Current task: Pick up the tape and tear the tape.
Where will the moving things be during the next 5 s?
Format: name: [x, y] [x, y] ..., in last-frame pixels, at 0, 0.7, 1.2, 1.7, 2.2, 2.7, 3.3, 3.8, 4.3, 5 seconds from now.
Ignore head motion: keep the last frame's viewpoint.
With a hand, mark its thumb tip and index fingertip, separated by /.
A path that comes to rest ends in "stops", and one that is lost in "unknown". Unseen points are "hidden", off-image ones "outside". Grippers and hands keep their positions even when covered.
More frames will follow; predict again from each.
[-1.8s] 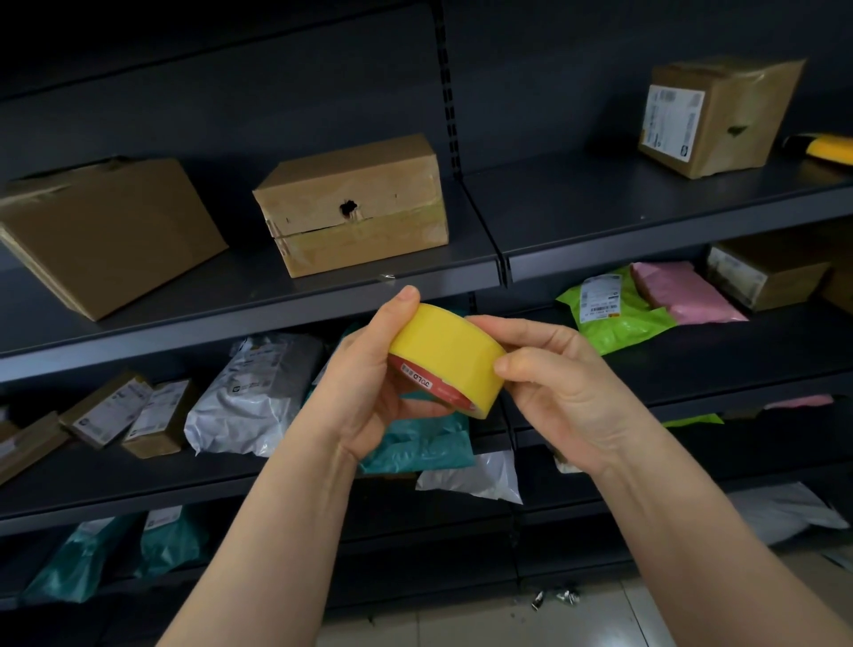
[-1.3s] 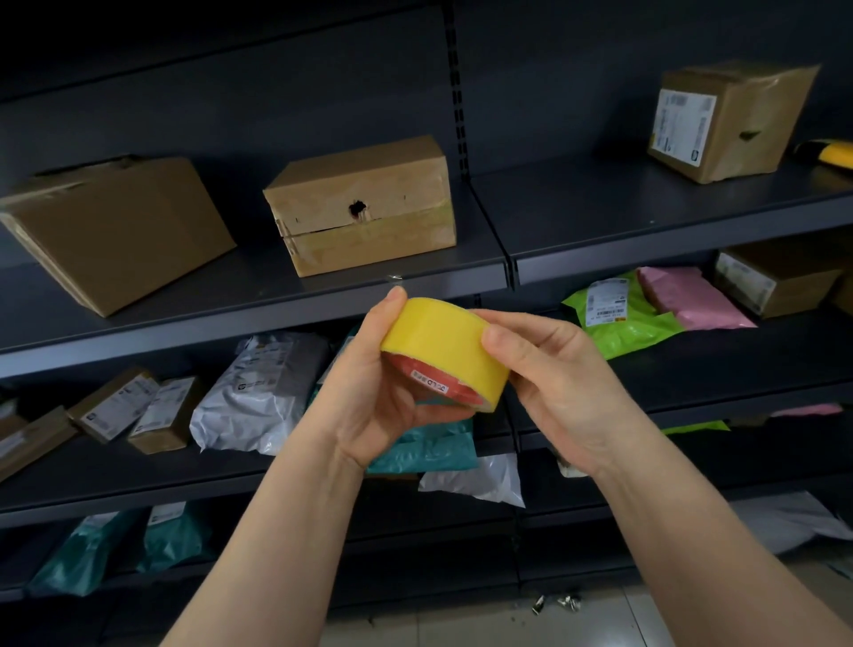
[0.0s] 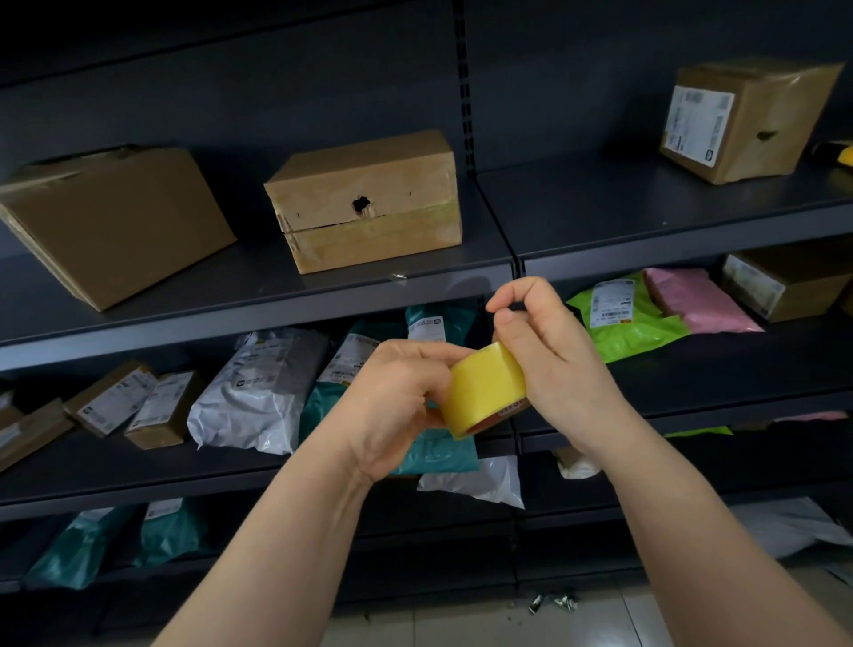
yellow tape roll: [485, 390] [475, 386] [441, 355] [442, 349] [431, 344] [408, 348] [415, 338] [418, 340] [408, 317] [418, 341]
left hand: [453, 400]/[494, 381] [441, 405]/[485, 378] [441, 349]/[454, 333] [443, 351]/[454, 323] [433, 340]/[445, 322] [411, 345]/[418, 324] [410, 335]/[411, 306] [414, 319]/[420, 285] [409, 297]/[413, 286] [430, 294]/[381, 237]
right hand: [498, 310]/[486, 312] [485, 304]/[474, 309] [461, 338]/[445, 303] [456, 319]/[462, 323] [456, 326]/[451, 307] [432, 335]/[429, 310] [457, 339]/[445, 330] [435, 308]/[436, 311] [428, 286]/[431, 293] [424, 259]/[415, 262]

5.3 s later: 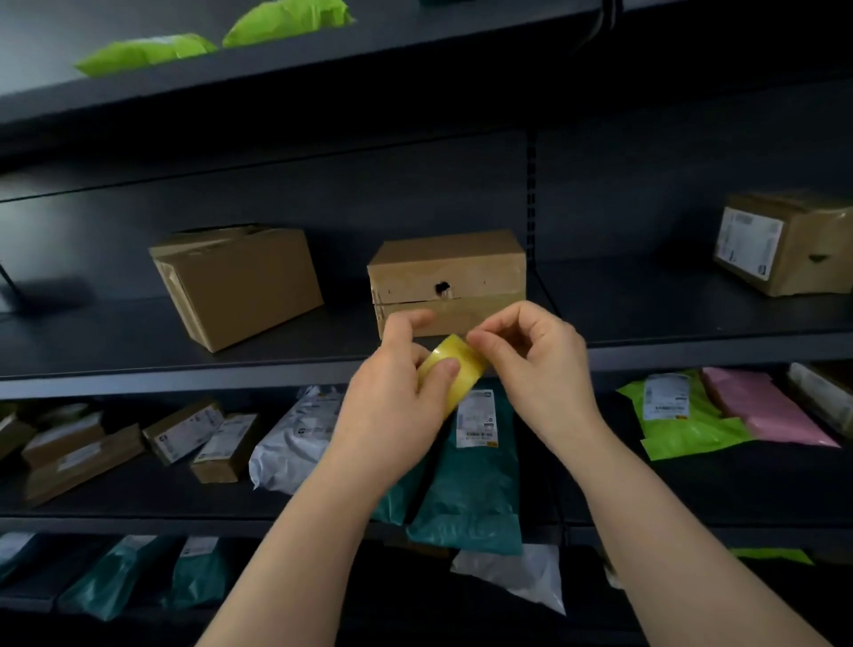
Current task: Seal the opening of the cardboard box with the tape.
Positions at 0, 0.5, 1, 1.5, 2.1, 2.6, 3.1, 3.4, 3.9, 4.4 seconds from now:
yellow tape roll: [450, 374] [401, 350] [413, 326] [451, 380] [518, 370] [591, 370] [613, 368] [629, 376] [611, 398] [587, 392]
strip of clear tape: hidden [454, 327] [490, 327] [520, 309] [629, 318] [692, 320] [699, 350] [681, 353] stops
left hand: [449, 353]/[430, 311] [428, 343]/[413, 324] [440, 302]/[433, 305] [485, 317]/[479, 336] [538, 318]/[532, 336] [620, 314]/[612, 334] [595, 315]/[598, 283] [600, 326]/[611, 292] [593, 350]/[598, 310] [586, 389]/[571, 378]
right hand: [472, 332]/[476, 336] [489, 306]/[485, 312] [500, 303]/[515, 305] [475, 336]/[548, 276] [603, 339]/[655, 296] [641, 358]/[715, 296] [748, 322]/[748, 325] [739, 368]/[801, 313] [631, 378]/[612, 367] [604, 388]/[580, 345]

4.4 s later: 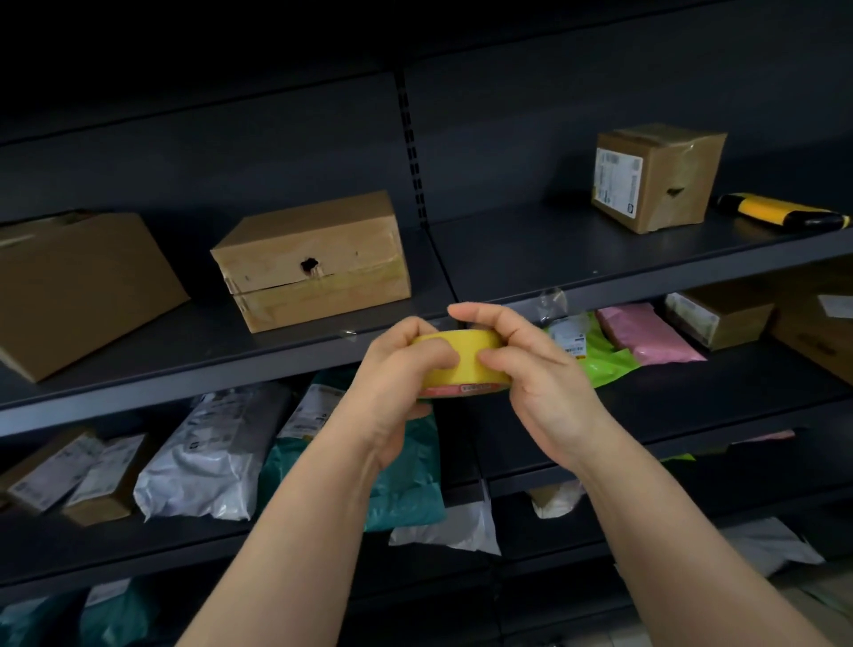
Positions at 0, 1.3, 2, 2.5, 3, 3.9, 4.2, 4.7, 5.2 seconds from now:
yellow tape roll: [460, 363] [449, 361] [453, 345] [442, 348] [443, 350] [417, 336] [413, 333] [425, 339] [432, 373]
left hand: [457, 361]/[444, 350] [418, 407]/[438, 357] [441, 363]/[435, 333] [424, 378]/[427, 335] [445, 388]/[430, 352] [417, 354]/[395, 321] [403, 352]/[397, 307] [409, 356]/[413, 307] [466, 393]/[444, 364]
right hand: [478, 356]/[447, 314] [478, 353]/[451, 296] [478, 342]/[467, 296] [470, 350]/[465, 294] [474, 328]/[466, 294] [469, 368]/[466, 363] [437, 343]/[437, 316] [452, 340]/[460, 341] [465, 390]/[444, 344]

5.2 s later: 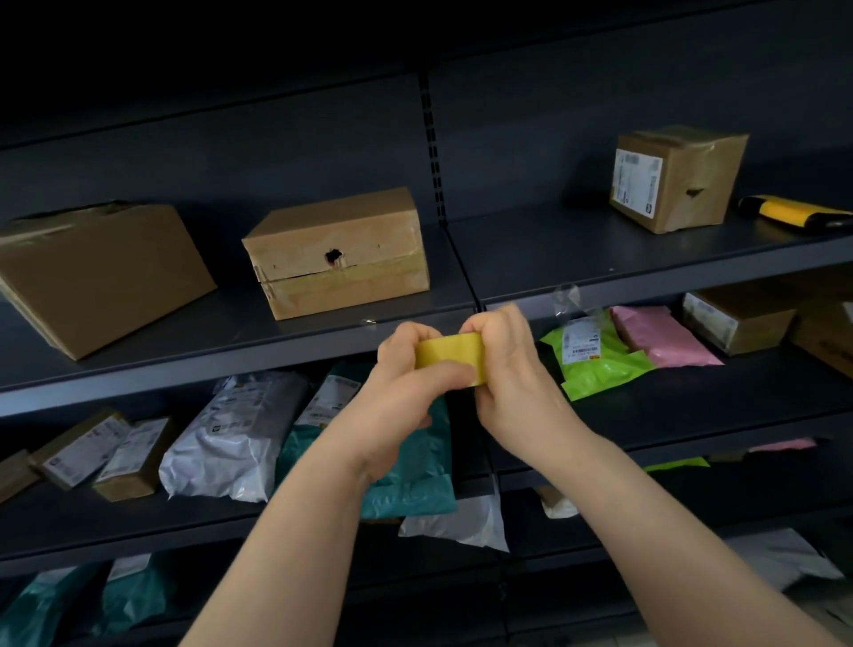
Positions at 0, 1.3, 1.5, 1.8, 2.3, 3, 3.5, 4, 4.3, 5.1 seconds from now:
yellow tape roll: [449, 359] [438, 342] [440, 345] [438, 340] [431, 333] [422, 357] [403, 340] [412, 351] [400, 342] [398, 349]
left hand: [482, 377]/[461, 351] [432, 364]/[428, 328] [430, 365]/[428, 327] [421, 360]/[421, 316] [410, 356]/[406, 315] [381, 346]/[393, 314] [386, 348]/[376, 313] [382, 350]/[382, 313] [366, 339]/[371, 306] [372, 348]/[370, 315]
right hand: [480, 378]/[461, 332] [452, 353]/[455, 338] [459, 347]/[460, 351] [478, 344]/[476, 344] [451, 345]/[451, 322] [435, 349]/[437, 354] [423, 346]/[414, 320] [435, 344]/[432, 343] [431, 332]/[423, 323] [440, 347]/[441, 354]

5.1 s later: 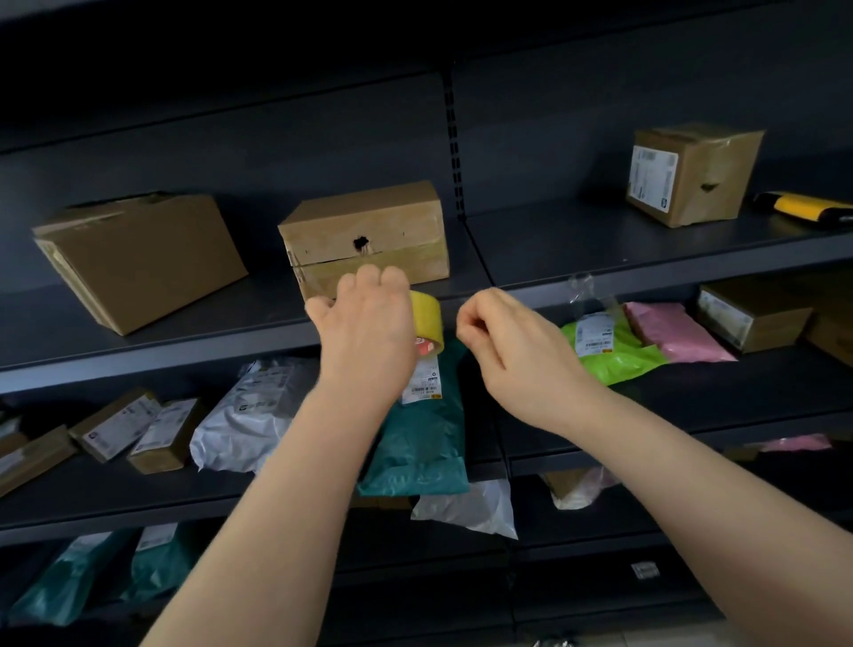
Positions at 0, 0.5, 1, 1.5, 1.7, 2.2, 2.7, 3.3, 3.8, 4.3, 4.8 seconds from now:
yellow tape roll: [421, 326] [432, 330] [438, 321] [422, 333] [422, 334] [419, 345] [411, 345] [394, 355] [405, 330] [406, 324] [411, 319]
left hand: [397, 325]/[397, 294] [411, 332]/[417, 306] [395, 317]/[413, 287] [384, 328]/[401, 300] [376, 327]/[395, 296] [418, 331]/[433, 305] [391, 325]/[420, 305] [401, 334]/[413, 313] [375, 306]/[381, 298] [380, 305]/[390, 293] [387, 298]/[394, 290]
right hand: [461, 322]/[463, 328] [456, 315]/[454, 316] [460, 309]/[458, 323] [447, 309]/[450, 319] [444, 317]/[442, 328] [453, 335]/[462, 337] [447, 342]/[458, 350] [427, 326]/[429, 330] [463, 299]/[460, 310] [476, 314]/[466, 304] [464, 306]/[456, 317]

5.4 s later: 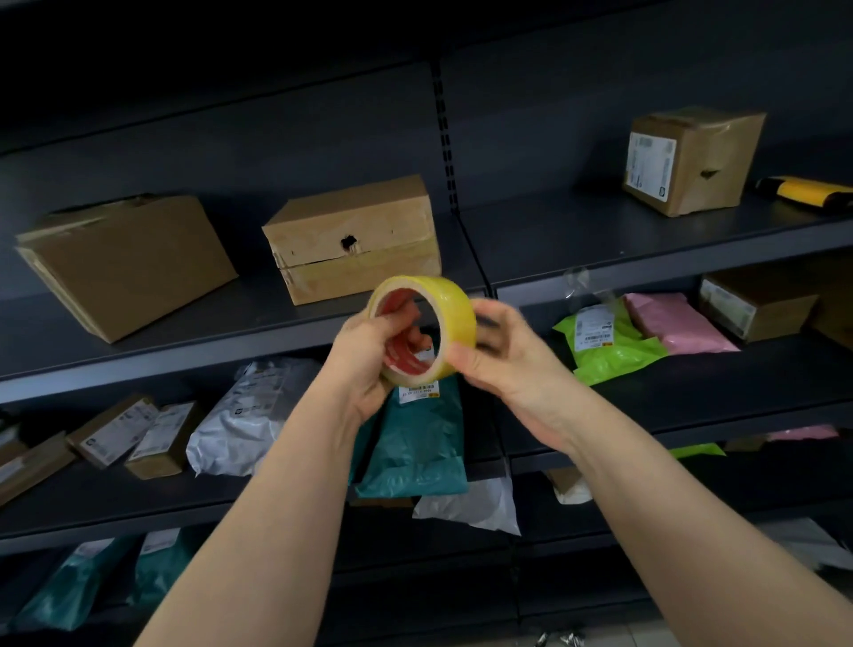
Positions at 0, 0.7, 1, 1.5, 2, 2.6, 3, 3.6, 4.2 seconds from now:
yellow tape roll: [420, 330] [501, 352] [506, 360] [512, 332] [513, 333] [523, 324] [536, 318] [521, 311] [493, 329]
left hand: [415, 311]/[415, 312] [443, 324]/[453, 331] [444, 349]/[450, 342] [453, 323]/[462, 326] [454, 322]/[444, 330] [463, 315]/[472, 321] [476, 313]/[474, 322] [470, 315]/[472, 311] [437, 294]/[462, 288]
right hand: [446, 344]/[451, 312] [438, 373]/[469, 355] [465, 368]/[466, 366] [474, 325]/[464, 327] [475, 333]/[477, 345] [476, 318]/[477, 318] [497, 311]/[495, 318] [509, 296]/[496, 313] [514, 292]/[493, 324]

